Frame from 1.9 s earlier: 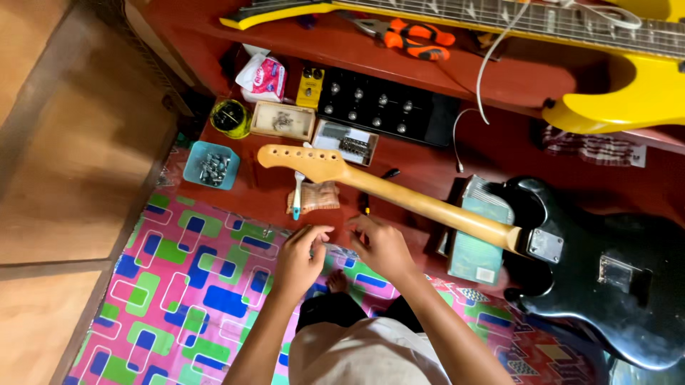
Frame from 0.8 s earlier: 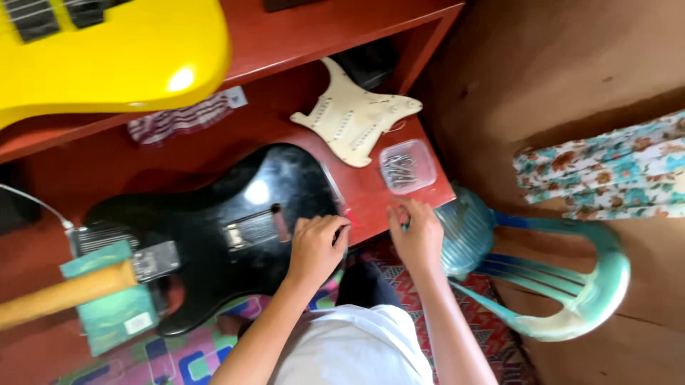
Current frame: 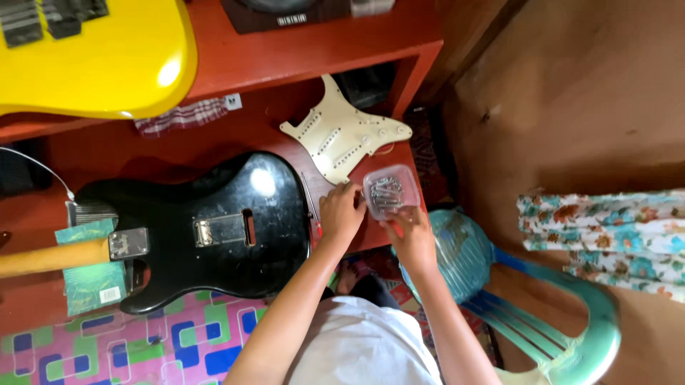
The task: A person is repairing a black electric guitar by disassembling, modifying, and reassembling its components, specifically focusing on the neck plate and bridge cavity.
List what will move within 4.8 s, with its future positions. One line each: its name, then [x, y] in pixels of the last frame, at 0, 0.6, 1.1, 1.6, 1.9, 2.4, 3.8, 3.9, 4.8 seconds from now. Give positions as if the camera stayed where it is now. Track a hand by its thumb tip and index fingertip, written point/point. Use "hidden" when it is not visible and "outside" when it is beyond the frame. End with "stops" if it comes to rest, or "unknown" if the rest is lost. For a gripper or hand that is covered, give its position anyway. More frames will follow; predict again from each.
clear plastic tub of screws: [392, 191] [353, 207] [371, 200] stops
long metal screw: hidden [289, 245] [51, 362] outside outside hidden outside outside [20, 344]
left hand: [366, 202]/[361, 191] [290, 240]/[289, 233] [49, 368]/[45, 368] outside outside outside outside outside [57, 341]/[78, 340]
right hand: [381, 224]/[389, 216] [341, 241]/[348, 232] [88, 362]/[77, 345] outside outside outside outside outside [40, 357]/[42, 350]

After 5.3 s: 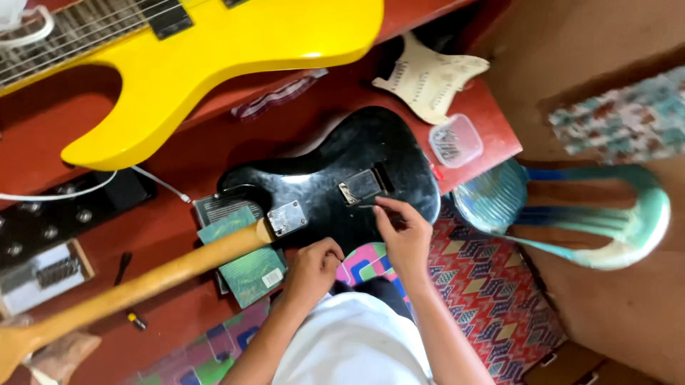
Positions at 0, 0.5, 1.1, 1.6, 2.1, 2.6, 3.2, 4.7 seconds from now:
red-handled screwdriver: [435, 168] [435, 168] [435, 168] [435, 168] [435, 168] [435, 168] [435, 168] [442, 184]
long metal screw: [367, 206] [283, 224] [277, 237] [275, 238] [280, 230] [277, 232] [278, 235] hidden
left hand: [327, 260]/[340, 260] [318, 283]/[325, 284] [334, 308]/[344, 303] [186, 336]/[189, 328] [176, 325]/[183, 317] [175, 325]/[181, 319] [275, 283]/[286, 277] [344, 235]/[342, 227]
right hand: [378, 208]/[377, 202] [292, 217]/[291, 213] [286, 231]/[282, 232] [286, 237]/[279, 236] [289, 234]/[284, 225] [289, 235]/[280, 229] [316, 242]/[313, 228] [434, 188]/[427, 181]

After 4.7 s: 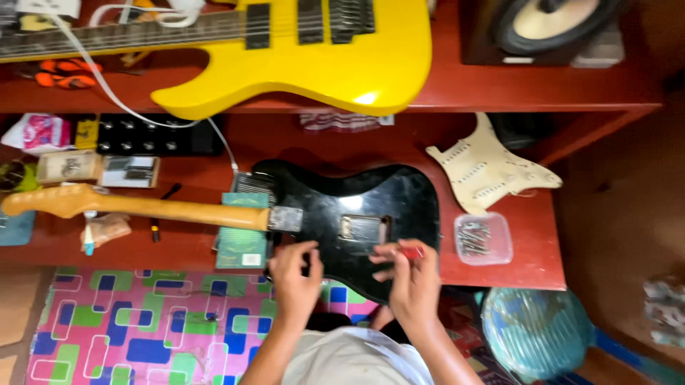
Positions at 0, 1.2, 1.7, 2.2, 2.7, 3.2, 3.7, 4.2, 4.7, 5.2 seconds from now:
red-handled screwdriver: [407, 253] [264, 213] [261, 214] [252, 209] [262, 205] [261, 204] [260, 201] [258, 201] [243, 208] [260, 216]
left hand: [314, 253]/[315, 245] [270, 225]/[272, 220] [275, 226]/[276, 220] [280, 224]/[282, 219] [271, 227]/[257, 193] [266, 214]/[271, 202] [269, 213]/[267, 199] [274, 228]/[275, 204] [277, 229]/[277, 225] [277, 227]/[276, 223]
right hand: [404, 255]/[404, 246] [270, 213]/[269, 208] [267, 214]/[265, 207] [247, 211]/[255, 206] [251, 205]/[263, 210] [246, 217]/[261, 191] [247, 209]/[253, 203] [259, 204]/[258, 195] [254, 211]/[250, 198] [272, 224]/[271, 211]

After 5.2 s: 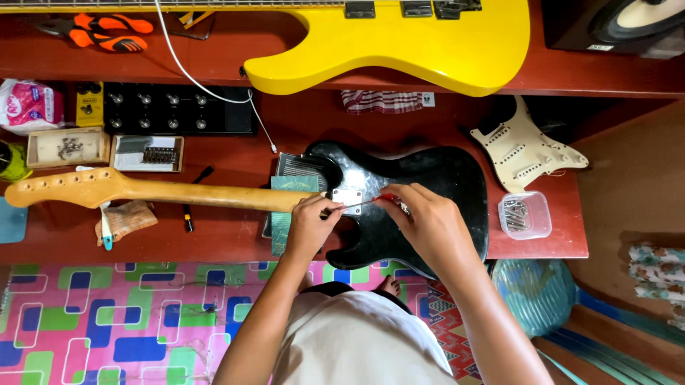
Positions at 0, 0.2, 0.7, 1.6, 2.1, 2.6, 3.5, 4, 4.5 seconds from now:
red-handled screwdriver: [374, 200] [376, 200] [394, 209] [404, 211] [374, 202] [372, 191] [377, 203] [368, 196] [374, 190]
left hand: [343, 211]/[344, 207] [346, 209]/[344, 208] [343, 211]/[346, 204] [342, 208]/[342, 207] [338, 221]/[329, 198] [342, 219]/[334, 195] [338, 211]/[339, 208] [340, 215]/[334, 200] [368, 200]/[366, 189]
right hand: [385, 207]/[383, 194] [386, 207]/[385, 192] [401, 213]/[408, 201] [409, 210]/[411, 197] [364, 208]/[362, 203] [368, 188]/[358, 189] [384, 192]/[376, 202] [369, 185]/[366, 196] [364, 189]/[382, 198]

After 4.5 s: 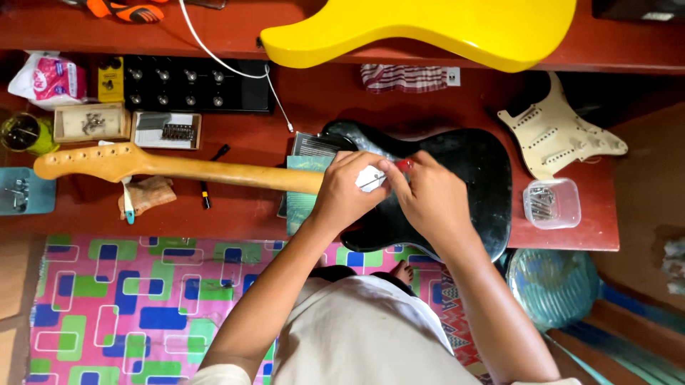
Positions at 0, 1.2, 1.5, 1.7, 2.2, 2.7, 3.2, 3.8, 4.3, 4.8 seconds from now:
red-handled screwdriver: [394, 170] [381, 172] [388, 171] [385, 169] [386, 158] [370, 163] [372, 170] [373, 174] [372, 176] [367, 175]
left hand: [387, 181]/[386, 169] [390, 180]/[400, 180] [387, 178]/[397, 178] [392, 184]/[385, 172] [380, 161]/[390, 173] [372, 171]/[380, 162] [379, 179]/[378, 173] [375, 174]/[380, 168] [378, 178]/[384, 169] [371, 181]/[378, 169]
right hand: [384, 169]/[402, 180] [383, 162]/[412, 172] [398, 172]/[403, 172] [390, 175]/[400, 170] [395, 168]/[390, 156] [364, 170]/[375, 154] [372, 183]/[382, 169] [369, 174]/[374, 174] [379, 176]/[382, 173] [372, 180]/[370, 174]

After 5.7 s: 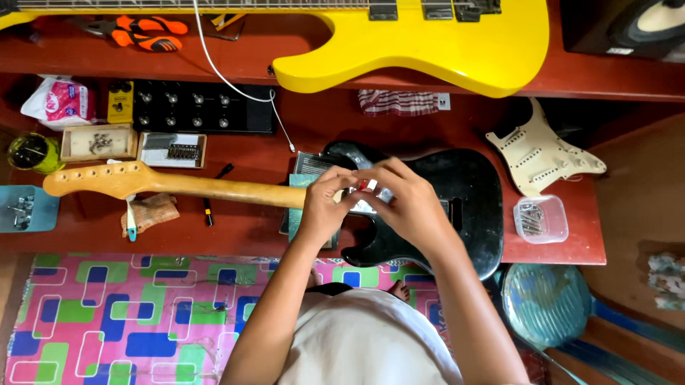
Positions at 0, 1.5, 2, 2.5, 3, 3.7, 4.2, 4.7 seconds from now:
red-handled screwdriver: [361, 186] [378, 189] hidden hidden hidden hidden hidden hidden
left hand: [365, 192]/[363, 186] [370, 195]/[381, 187] [365, 197]/[369, 185] [360, 197]/[367, 193] [362, 193]/[364, 187] [381, 200]/[386, 193] [372, 201]/[369, 198] [352, 201]/[354, 198]
right hand: [362, 193]/[356, 179] [375, 195]/[380, 189] [377, 195]/[375, 185] [367, 200]/[368, 189] [368, 192]/[368, 185] [391, 198]/[396, 190] [366, 206]/[375, 194] [373, 182]/[376, 190]

